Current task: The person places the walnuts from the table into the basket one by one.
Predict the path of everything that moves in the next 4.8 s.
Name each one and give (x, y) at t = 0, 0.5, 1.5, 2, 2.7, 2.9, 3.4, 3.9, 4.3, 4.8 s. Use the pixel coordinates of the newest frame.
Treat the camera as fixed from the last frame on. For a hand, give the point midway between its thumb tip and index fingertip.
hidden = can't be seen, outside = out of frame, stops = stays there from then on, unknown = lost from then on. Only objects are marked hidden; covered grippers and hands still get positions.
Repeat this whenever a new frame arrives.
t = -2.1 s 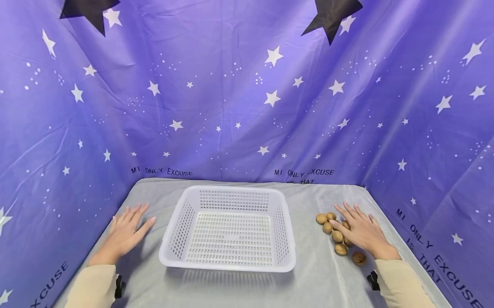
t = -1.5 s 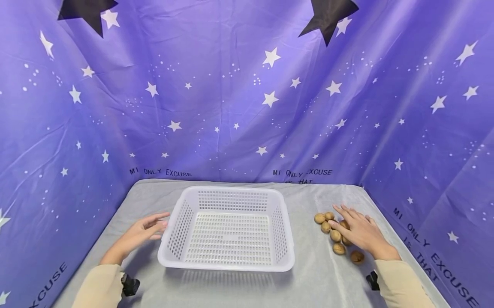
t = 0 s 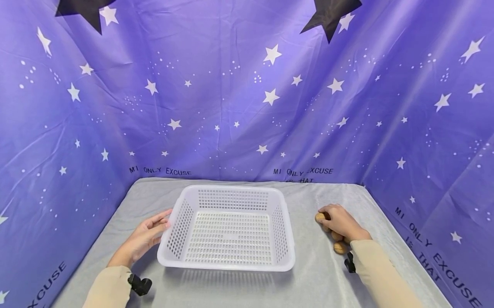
light brown walnut: (320, 217) (317, 206) (238, 193) (214, 214) (211, 218) stops
right hand: (323, 217) (320, 207) (239, 195) (215, 216) (215, 217) (220, 211) (249, 196) (304, 197) (325, 210) (332, 216)

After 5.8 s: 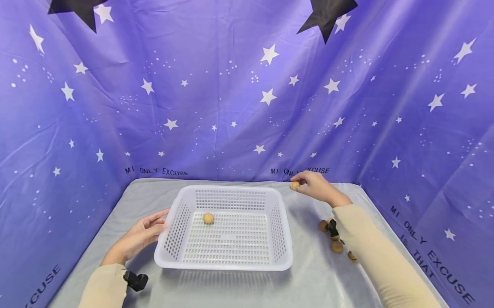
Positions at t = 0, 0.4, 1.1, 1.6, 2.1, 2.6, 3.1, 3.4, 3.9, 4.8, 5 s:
light brown walnut: (295, 185) (259, 184) (225, 210) (222, 217) stops
light brown walnut: (343, 223) (343, 223) (343, 223) (343, 223) (343, 223) (343, 223) (343, 223) (343, 223) (343, 223) (341, 218) (335, 207)
right hand: (296, 186) (260, 186) (225, 212) (222, 219) (226, 211) (246, 197) (293, 193) (324, 200) (347, 216) (344, 217) (338, 207)

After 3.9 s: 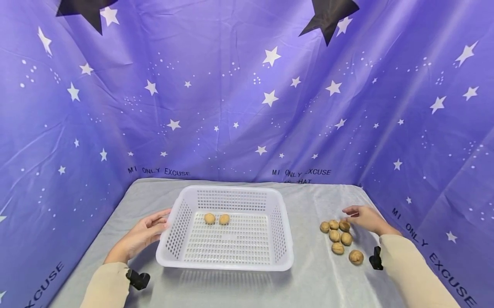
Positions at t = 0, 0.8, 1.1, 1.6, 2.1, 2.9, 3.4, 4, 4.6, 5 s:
light brown walnut: (344, 224) (343, 219) (336, 208) (311, 194) (272, 189) (239, 210) (237, 217) stops
right hand: (348, 217) (345, 218) (339, 208) (313, 193) (273, 190) (239, 213) (237, 217) (239, 209) (267, 194) (299, 193)

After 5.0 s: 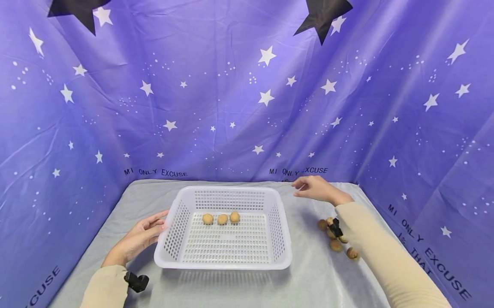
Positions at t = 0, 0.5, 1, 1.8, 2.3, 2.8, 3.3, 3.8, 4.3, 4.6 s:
light brown walnut: (330, 222) (330, 222) (331, 221) (331, 207) (307, 194) (270, 191) (250, 202) (248, 215) stops
right hand: (297, 192) (328, 211) (336, 223) (334, 209) (309, 195) (272, 194) (251, 205) (249, 218) (249, 218) (248, 209)

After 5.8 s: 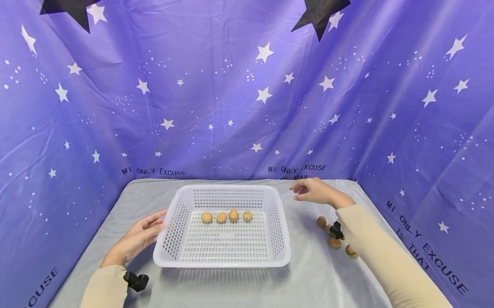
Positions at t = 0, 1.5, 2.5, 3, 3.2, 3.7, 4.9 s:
light brown walnut: (321, 222) (315, 207) (242, 199) (207, 219) (201, 226) (197, 233) (189, 235)
right hand: (296, 195) (315, 210) (243, 203) (208, 223) (201, 230) (198, 237) (232, 214)

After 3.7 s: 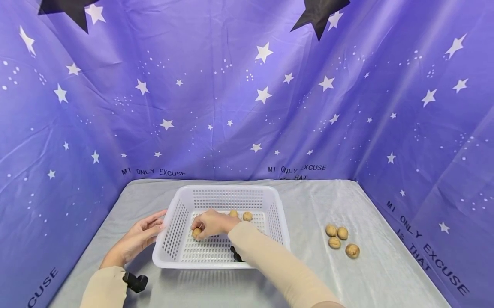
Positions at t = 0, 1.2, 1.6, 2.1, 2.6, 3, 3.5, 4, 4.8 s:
light brown walnut: (331, 230) (331, 230) (331, 230) (331, 230) (331, 230) (331, 230) (328, 224) (318, 208) (264, 200)
right hand: (197, 237) (231, 215) (262, 206) (304, 205) (328, 227) (333, 232) (330, 226) (319, 208) (264, 202)

